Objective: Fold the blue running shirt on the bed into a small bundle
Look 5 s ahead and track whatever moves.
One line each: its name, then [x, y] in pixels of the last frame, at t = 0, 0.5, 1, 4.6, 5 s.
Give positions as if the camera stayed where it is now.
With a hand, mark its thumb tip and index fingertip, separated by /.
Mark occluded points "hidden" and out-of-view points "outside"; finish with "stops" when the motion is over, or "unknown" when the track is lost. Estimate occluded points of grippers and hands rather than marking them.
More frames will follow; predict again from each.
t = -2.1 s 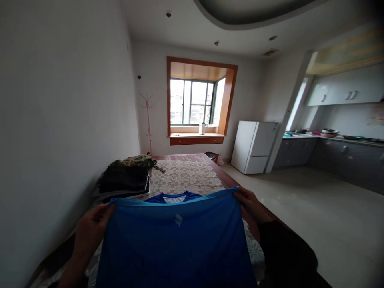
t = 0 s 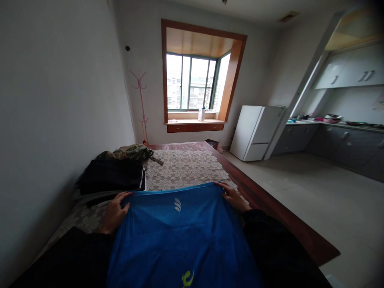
blue running shirt: [180, 238] [180, 241] [180, 241] [182, 257] [178, 224]
left hand: [128, 203]/[133, 195] [127, 206]/[133, 196] [127, 206]/[132, 196] outside [121, 208]/[121, 208]
right hand: [222, 196]/[213, 184] [222, 198]/[212, 188] [222, 198]/[212, 187] [285, 256]/[278, 252] [223, 192]/[225, 196]

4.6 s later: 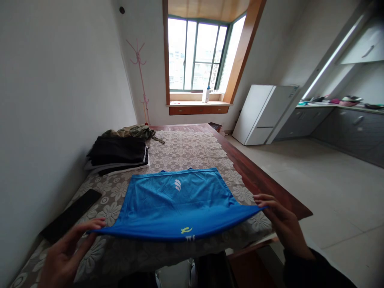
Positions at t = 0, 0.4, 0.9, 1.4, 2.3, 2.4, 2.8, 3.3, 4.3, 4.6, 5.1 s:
blue running shirt: [179, 208] [177, 190] stops
left hand: [94, 233]/[99, 231] [128, 176]/[128, 176] [132, 175]/[132, 175] [134, 176]/[134, 176] [132, 174]/[134, 175] [132, 174]/[133, 173] [146, 178]/[147, 172] [174, 186]/[175, 173] unknown
right hand: [263, 210]/[259, 209] [218, 166]/[220, 170] [217, 168]/[217, 169] [216, 169]/[215, 168] [217, 169]/[215, 169] [217, 169]/[216, 169] [211, 169]/[207, 164] [182, 184]/[180, 171] [182, 204]/[177, 175] [183, 205]/[178, 175] unknown

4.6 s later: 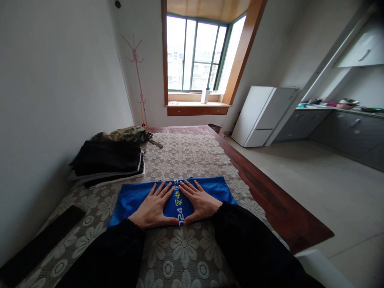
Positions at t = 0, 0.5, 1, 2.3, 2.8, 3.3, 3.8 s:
left hand: [177, 223]/[176, 188] [178, 216]/[175, 186] [177, 210]/[175, 188] [176, 208]/[178, 192] [174, 205]/[170, 184] [170, 200]/[168, 183] [170, 200]/[167, 184]

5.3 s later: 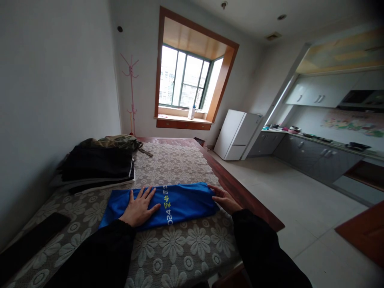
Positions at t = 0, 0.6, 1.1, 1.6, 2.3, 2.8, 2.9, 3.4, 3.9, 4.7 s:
right hand: [212, 199]/[207, 187] [213, 196]/[213, 190] [210, 201]/[207, 194] [211, 202]/[204, 194] [210, 202]/[203, 192] [208, 200]/[204, 196] [208, 200]/[205, 197] [211, 204]/[205, 189] unknown

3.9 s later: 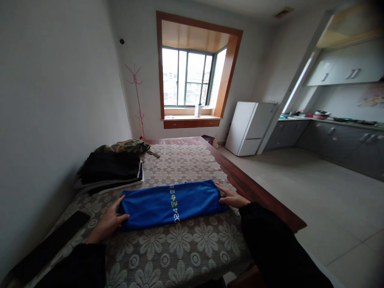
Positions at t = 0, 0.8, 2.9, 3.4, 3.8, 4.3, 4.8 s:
left hand: [127, 215]/[123, 196] [140, 202]/[137, 191] [125, 202]/[122, 197] [128, 202]/[125, 194] unknown

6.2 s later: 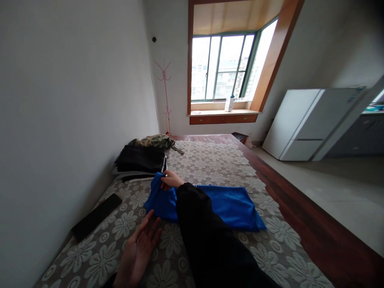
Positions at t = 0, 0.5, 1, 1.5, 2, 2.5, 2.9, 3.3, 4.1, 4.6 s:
blue running shirt: [207, 203] [205, 203] [189, 200] [202, 203] [206, 204] [208, 205] [203, 207] stops
left hand: [148, 223]/[152, 212] [150, 222]/[153, 208] [137, 222]/[137, 207] [233, 239]/[228, 213] [199, 239]/[207, 232] [195, 232]/[204, 223] [187, 211]/[194, 218] [191, 210]/[197, 202] [196, 220]/[198, 198] [197, 221]/[197, 199]
right hand: [161, 181]/[160, 181] [158, 189]/[157, 186] [150, 180]/[148, 179] [213, 169]/[206, 173] [223, 199]/[215, 189] [227, 200]/[219, 190] [205, 201]/[205, 202] [212, 197]/[213, 189] [216, 197]/[212, 188] [219, 197]/[222, 184]

